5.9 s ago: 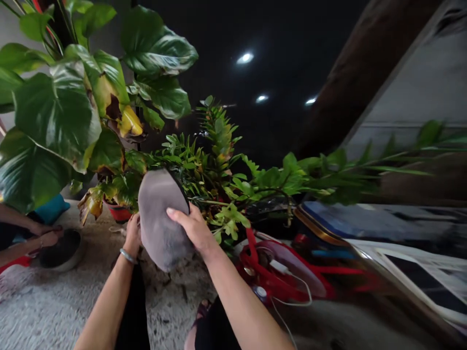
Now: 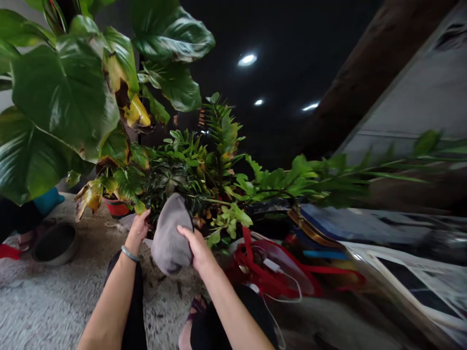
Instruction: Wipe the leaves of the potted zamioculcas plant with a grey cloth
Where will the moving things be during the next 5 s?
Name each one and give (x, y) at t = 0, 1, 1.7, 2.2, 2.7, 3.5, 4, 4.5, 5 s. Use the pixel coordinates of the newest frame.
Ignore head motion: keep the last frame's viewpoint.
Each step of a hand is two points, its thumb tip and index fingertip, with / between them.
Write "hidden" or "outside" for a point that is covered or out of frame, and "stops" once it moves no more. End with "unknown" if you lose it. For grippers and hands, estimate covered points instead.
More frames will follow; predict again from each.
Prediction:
grey cloth: (172, 235) (158, 218) (157, 257) (162, 244) (169, 245) (163, 196) (165, 187) (178, 228) (172, 230)
right hand: (177, 224)/(177, 223) (167, 211)/(165, 215) (159, 243)/(157, 239) (164, 235)/(164, 231) (174, 243)/(172, 233) (177, 212)/(176, 214) (183, 216)/(182, 219) (186, 214)/(176, 218) (185, 218)/(187, 230)

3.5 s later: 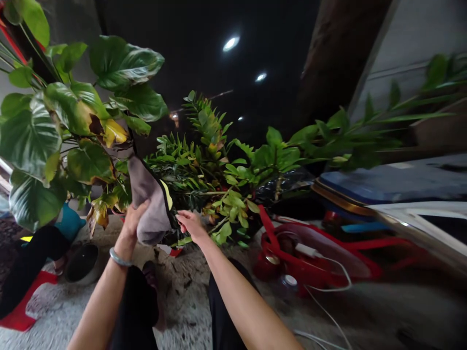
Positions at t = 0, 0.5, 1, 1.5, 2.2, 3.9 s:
grey cloth: (151, 202) (151, 194) (179, 230) (169, 233) (163, 243) (175, 224)
left hand: (152, 203)/(151, 202) (150, 193)/(149, 193) (175, 233)/(170, 228) (174, 230)/(165, 226) (167, 239)/(164, 233) (175, 216)/(177, 216)
right hand: (174, 215)/(176, 217) (180, 217)/(182, 220) (184, 215)/(177, 221) (180, 219)/(185, 230) (172, 218)/(178, 213) (185, 222)/(189, 224)

